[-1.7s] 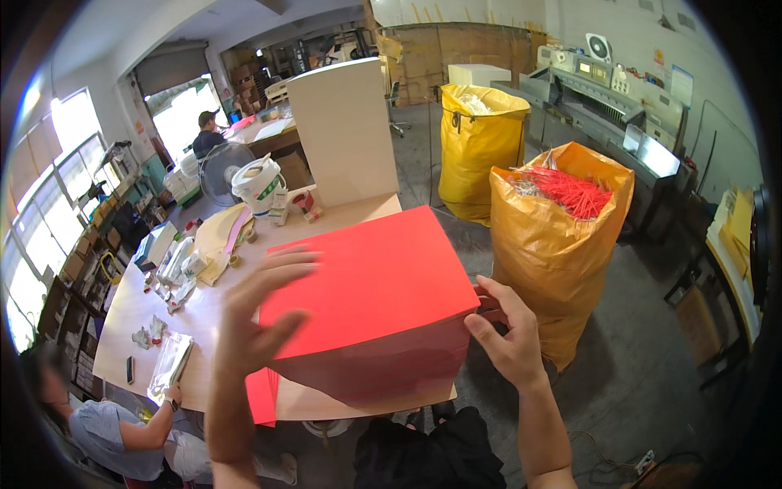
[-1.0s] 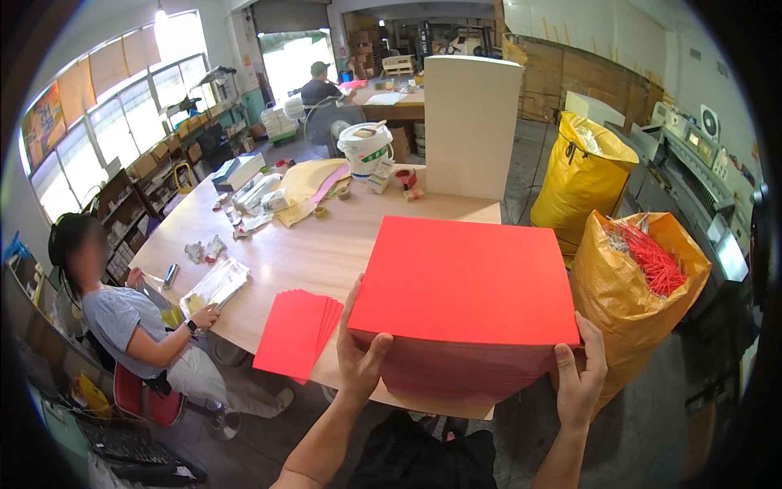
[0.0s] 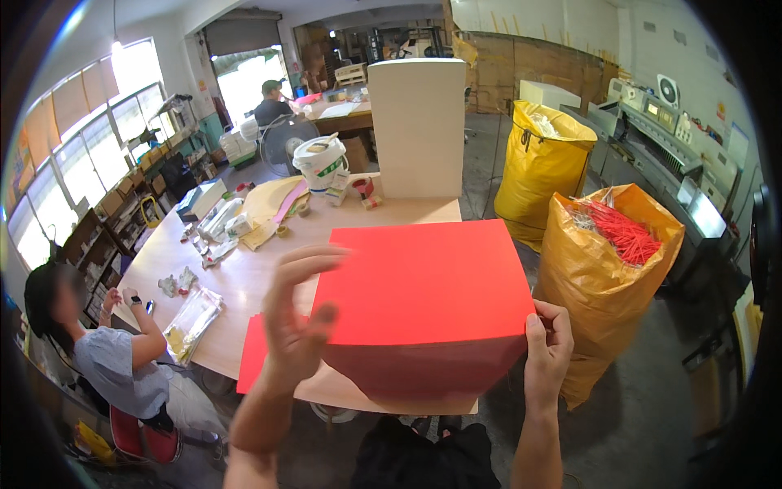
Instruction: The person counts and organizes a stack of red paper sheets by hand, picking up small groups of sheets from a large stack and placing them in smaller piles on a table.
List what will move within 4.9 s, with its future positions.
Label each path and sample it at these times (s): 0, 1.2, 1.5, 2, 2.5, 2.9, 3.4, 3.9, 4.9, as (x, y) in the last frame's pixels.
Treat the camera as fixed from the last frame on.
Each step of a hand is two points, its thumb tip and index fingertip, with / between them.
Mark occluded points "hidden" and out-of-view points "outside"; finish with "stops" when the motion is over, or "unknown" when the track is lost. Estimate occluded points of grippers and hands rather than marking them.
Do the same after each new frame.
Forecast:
bunch of red paper sheets: (423, 282) (417, 259) (418, 258) (412, 261) (409, 261) (414, 261) (416, 261) (422, 264) (413, 261)
left hand: (337, 302)/(335, 258) (450, 347)/(464, 292) (442, 345)/(463, 294) (440, 311)/(459, 272) (439, 338)/(461, 299) (442, 338)/(475, 295) (443, 329)/(468, 282) (456, 327)/(479, 282) (446, 344)/(469, 306)
right hand: (532, 315)/(531, 307) (527, 268)/(534, 303) (531, 266)/(535, 300) (521, 265)/(525, 304) (529, 263)/(530, 301) (472, 356)/(471, 328) (468, 361)/(470, 321) (528, 320)/(552, 334) (532, 267)/(535, 306)

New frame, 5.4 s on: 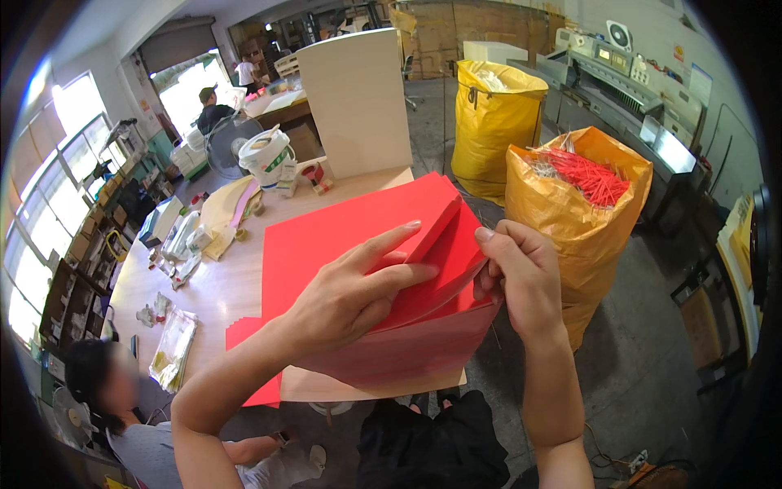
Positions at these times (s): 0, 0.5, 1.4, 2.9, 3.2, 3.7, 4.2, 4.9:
bunch of red paper sheets: (369, 241) (367, 240) (370, 240) (390, 238) (393, 238) (380, 238) (365, 239) (377, 235)
left hand: (398, 296)/(430, 272) (403, 304)/(428, 275) (408, 314)/(429, 275) (409, 315)/(424, 263) (409, 315)/(421, 261) (414, 321)/(420, 263) (413, 306)/(423, 253) (410, 326)/(423, 265)
right hand: (480, 227)/(490, 268) (488, 229)/(495, 271) (501, 235)/(499, 277) (437, 333)/(430, 299) (438, 323)/(437, 302) (478, 263)/(495, 284) (490, 236)/(500, 272) (493, 233)/(484, 272)

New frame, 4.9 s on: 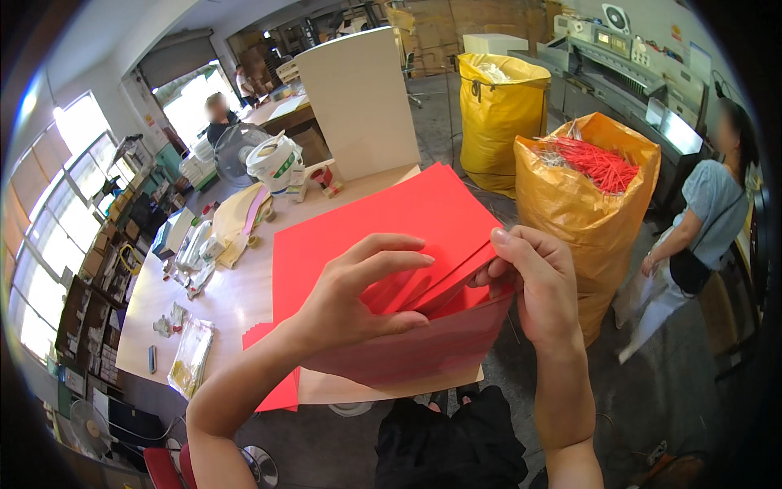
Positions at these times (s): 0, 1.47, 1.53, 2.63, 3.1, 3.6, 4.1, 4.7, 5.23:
bunch of red paper sheets: (381, 235) (387, 236) (388, 236) (382, 237) (377, 238) (362, 249) (362, 245) (365, 250) (371, 249)
left hand: (421, 324)/(429, 262) (415, 319)/(414, 238) (415, 319)/(414, 237) (417, 319)/(441, 270) (417, 317)/(442, 270) (440, 307)/(450, 241) (448, 298)/(445, 265) (446, 304)/(442, 269) (440, 305)/(438, 271)
right hand: (499, 226)/(492, 266) (516, 222)/(495, 274) (515, 222)/(495, 274) (495, 229)/(494, 265) (450, 322)/(451, 294) (467, 328)/(452, 292) (515, 272)/(525, 274) (515, 274)/(544, 294) (508, 278)/(535, 296)

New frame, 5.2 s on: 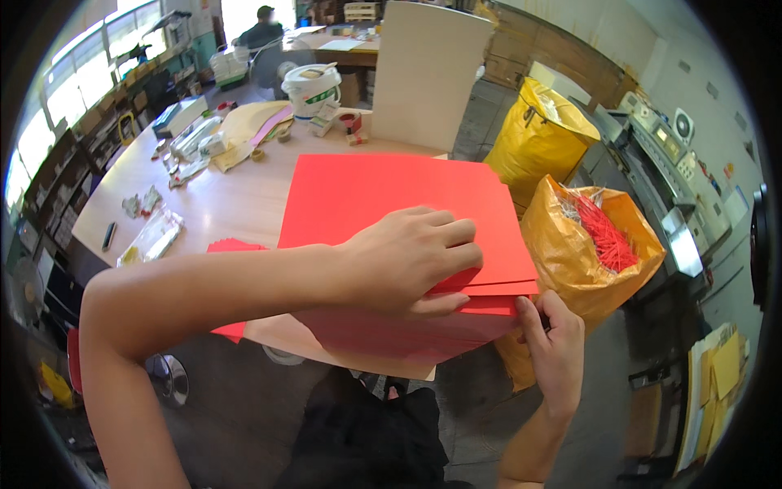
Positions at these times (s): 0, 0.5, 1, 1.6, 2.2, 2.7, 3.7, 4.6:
bunch of red paper sheets: (406, 214) (416, 210) (422, 210) (436, 201) (437, 201) (436, 204) (431, 203) (400, 211)
left hand: (455, 299)/(466, 265) (448, 293)/(476, 248) (438, 267)/(490, 264) (439, 315)/(478, 266) (436, 301)/(478, 270) (433, 290)/(482, 268) (439, 303)/(482, 268) (471, 299)/(496, 253)
right hand: (520, 299)/(534, 326) (520, 295)/(539, 324) (532, 250)/(533, 291) (538, 250)/(528, 287) (539, 254)/(529, 290) (536, 258)/(528, 297) (537, 257)/(528, 292) (467, 331)/(479, 294)

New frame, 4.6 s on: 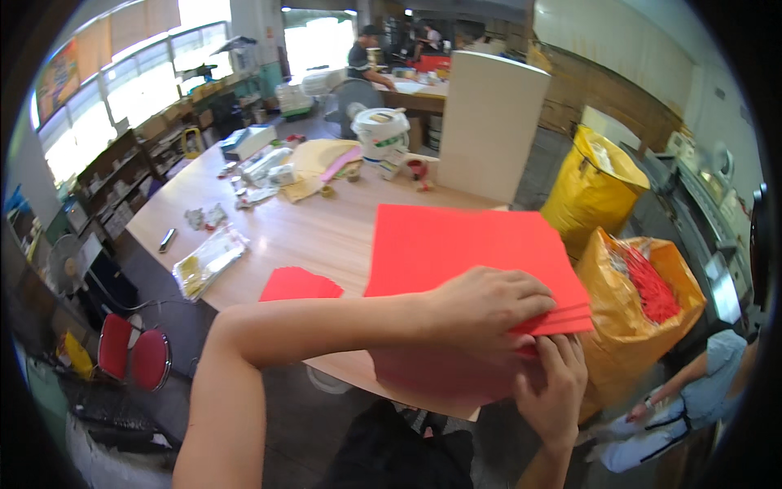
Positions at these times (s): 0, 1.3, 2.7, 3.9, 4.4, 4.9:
bunch of red paper sheets: (470, 263) (505, 257) (516, 259) (507, 265) (487, 271) (489, 275)
left hand: (524, 342)/(549, 303) (509, 351)/(546, 315) (503, 347)/(540, 322) (508, 355)/(558, 338) (468, 342)/(507, 291) (375, 304)/(405, 260)
right hand: (517, 371)/(531, 338) (587, 305)/(574, 342) (581, 312)/(568, 340) (495, 373)/(513, 342) (491, 378)/(518, 330) (487, 377)/(523, 325)

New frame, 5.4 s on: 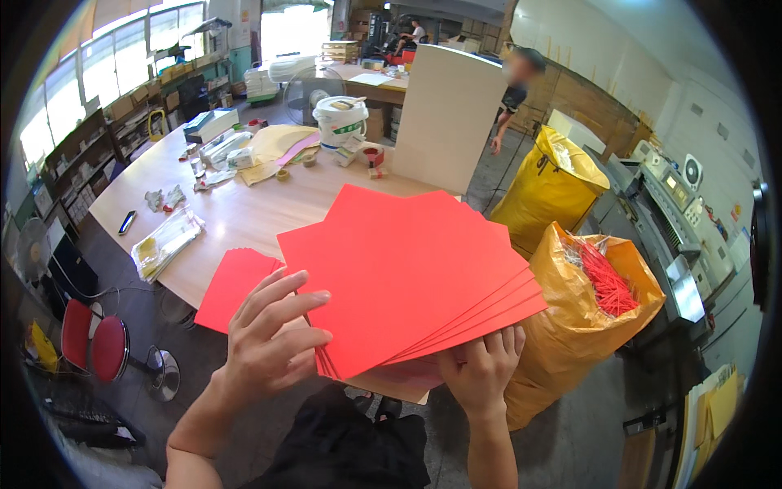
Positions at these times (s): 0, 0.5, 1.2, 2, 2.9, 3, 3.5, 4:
bunch of red paper sheets: (409, 281) (390, 279) (215, 260) (239, 291) (257, 279) stops
left hand: (314, 340)/(314, 329) (338, 311)/(356, 303) (200, 312)/(204, 303) (226, 328)/(234, 327) (321, 293)/(306, 241) (320, 292)/(305, 240) (408, 254)/(421, 242) (423, 280)/(441, 276)
right hand: (444, 339)/(464, 319) (446, 338)/(475, 312) (462, 328)/(483, 296) (456, 336)/(483, 301) (505, 222)/(484, 225) (506, 221)/(484, 226) (533, 312)/(523, 325) (514, 298)/(530, 334)

